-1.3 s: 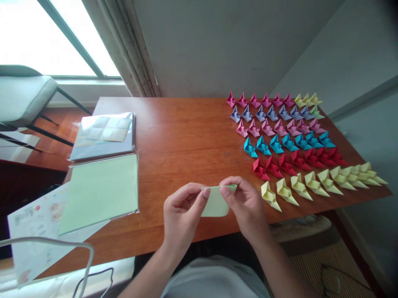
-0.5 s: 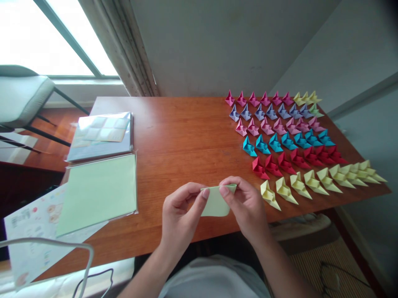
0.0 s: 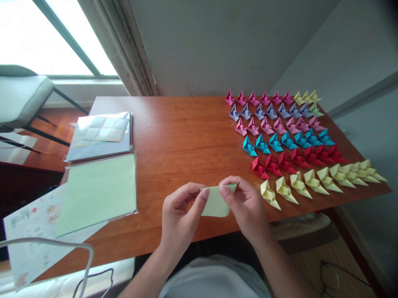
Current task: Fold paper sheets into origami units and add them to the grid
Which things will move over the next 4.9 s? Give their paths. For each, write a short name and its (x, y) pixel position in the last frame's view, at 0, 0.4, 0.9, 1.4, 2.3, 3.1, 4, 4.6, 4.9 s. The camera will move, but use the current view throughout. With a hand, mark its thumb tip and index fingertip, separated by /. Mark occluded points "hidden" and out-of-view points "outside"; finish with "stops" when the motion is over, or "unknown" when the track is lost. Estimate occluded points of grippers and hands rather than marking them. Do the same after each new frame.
left hand: (209, 192)/(210, 196) (209, 193)/(209, 196) (210, 194)/(210, 197) (208, 195)/(206, 209) (202, 200)/(205, 207) (215, 209)/(219, 213) (204, 190)/(203, 204) (205, 189)/(203, 204) (203, 188)/(202, 200)
right hand: (221, 188)/(220, 191) (221, 187)/(220, 190) (222, 188)/(220, 191) (221, 190)/(219, 191) (232, 183)/(227, 177) (235, 192)/(217, 174) (229, 184)/(226, 184) (225, 182)/(223, 189) (225, 182)/(222, 191)

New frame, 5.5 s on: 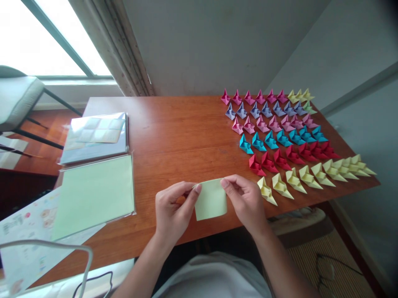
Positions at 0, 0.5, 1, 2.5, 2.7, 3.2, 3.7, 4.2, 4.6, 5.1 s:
light green folded paper sheet: (211, 199) (210, 198) (212, 203) (207, 198) (205, 196) (204, 195) (202, 193) (202, 193) (201, 191) (199, 190)
left hand: (201, 188)/(200, 197) (201, 188)/(201, 193) (202, 190)/(201, 198) (197, 188)/(196, 197) (196, 186)/(195, 196) (193, 185)/(193, 192) (192, 183)/(192, 190) (191, 182)/(192, 188) stops
right hand: (221, 181)/(220, 189) (221, 179)/(218, 187) (222, 180)/(222, 187) (218, 181)/(218, 191) (217, 183)/(216, 191) (215, 185)/(217, 196) (214, 187)/(223, 203) (213, 189)/(225, 204) (218, 187)/(223, 202) (216, 189)/(229, 205)

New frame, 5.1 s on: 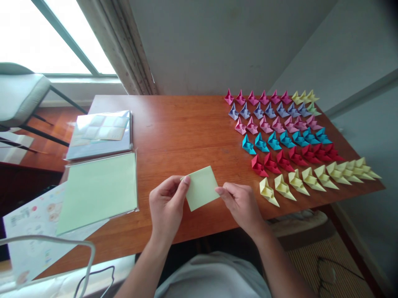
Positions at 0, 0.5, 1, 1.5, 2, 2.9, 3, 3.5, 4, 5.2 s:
light green folded paper sheet: (201, 189) (212, 196) (215, 201) (214, 207) (211, 227) (208, 217) (209, 219) (201, 209) (206, 206) (197, 209)
left hand: (190, 180)/(191, 186) (204, 186)/(201, 196) (197, 186)/(204, 188) (198, 193)/(199, 192) (209, 207)/(210, 211) (208, 200)/(210, 203) (205, 197)/(210, 201) (197, 190)/(197, 194) (194, 188)/(196, 191) (194, 187)/(198, 189)
right hand: (218, 188)/(231, 205) (222, 178)/(220, 186) (224, 180)/(223, 189) (221, 184)/(220, 191) (209, 198)/(212, 208) (211, 193)/(215, 202) (210, 195)/(215, 203) (214, 196)/(216, 205) (221, 187)/(225, 200) (209, 211)/(209, 194)

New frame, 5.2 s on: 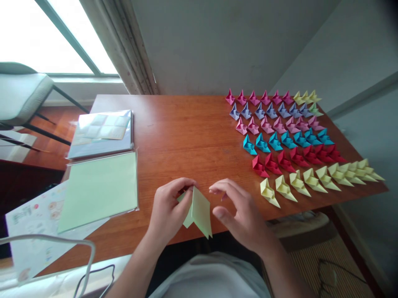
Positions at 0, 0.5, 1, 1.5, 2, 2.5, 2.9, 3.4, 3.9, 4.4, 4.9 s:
light green folded paper sheet: (197, 209) (209, 189) (206, 187) (207, 187) (205, 190) stops
left hand: (194, 187)/(198, 189) (195, 182)/(200, 170) (189, 191)/(200, 178) stops
right hand: (209, 211)/(208, 194) (219, 181)/(215, 180) (221, 177)/(219, 175) (220, 179)/(222, 167) (209, 180)/(216, 161) (225, 187)/(213, 181) (219, 199)/(210, 194) (218, 202)/(210, 197) (218, 202)/(211, 199) (221, 203)/(209, 198) (221, 203)/(209, 198)

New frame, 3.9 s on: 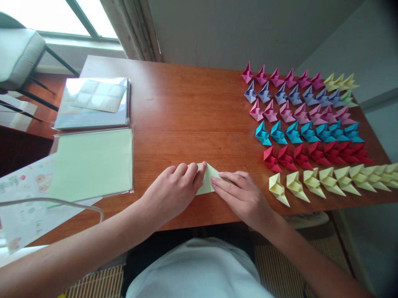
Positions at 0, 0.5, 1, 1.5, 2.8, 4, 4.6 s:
left hand: (196, 181)/(205, 165) (196, 181)/(205, 165) (196, 181)/(205, 165) (194, 181)/(204, 167) (201, 196)/(208, 176) (201, 195)/(207, 176) (204, 200)/(210, 177)
right hand: (220, 192)/(212, 188) (223, 194)/(211, 188) (223, 194)/(211, 187) (223, 194)/(210, 188) (214, 160)/(216, 164) (239, 185)/(242, 180) (226, 183)/(229, 180)

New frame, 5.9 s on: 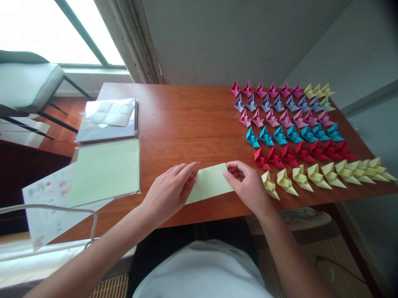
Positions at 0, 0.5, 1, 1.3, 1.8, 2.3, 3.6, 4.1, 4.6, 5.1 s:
left hand: (195, 179)/(200, 168) (194, 186)/(200, 173) (191, 184)/(200, 171) (193, 184)/(201, 171) (189, 183)/(201, 171) (189, 185)/(200, 170) (195, 191)/(204, 180) stops
right hand: (223, 171)/(224, 170) (226, 171)/(224, 170) (224, 173)/(223, 172) (224, 173)/(223, 172) (222, 174)/(218, 170) (217, 193)/(208, 188) (217, 195)/(206, 189) (216, 196)/(206, 189) (216, 197)/(206, 188) (209, 167)/(211, 170)

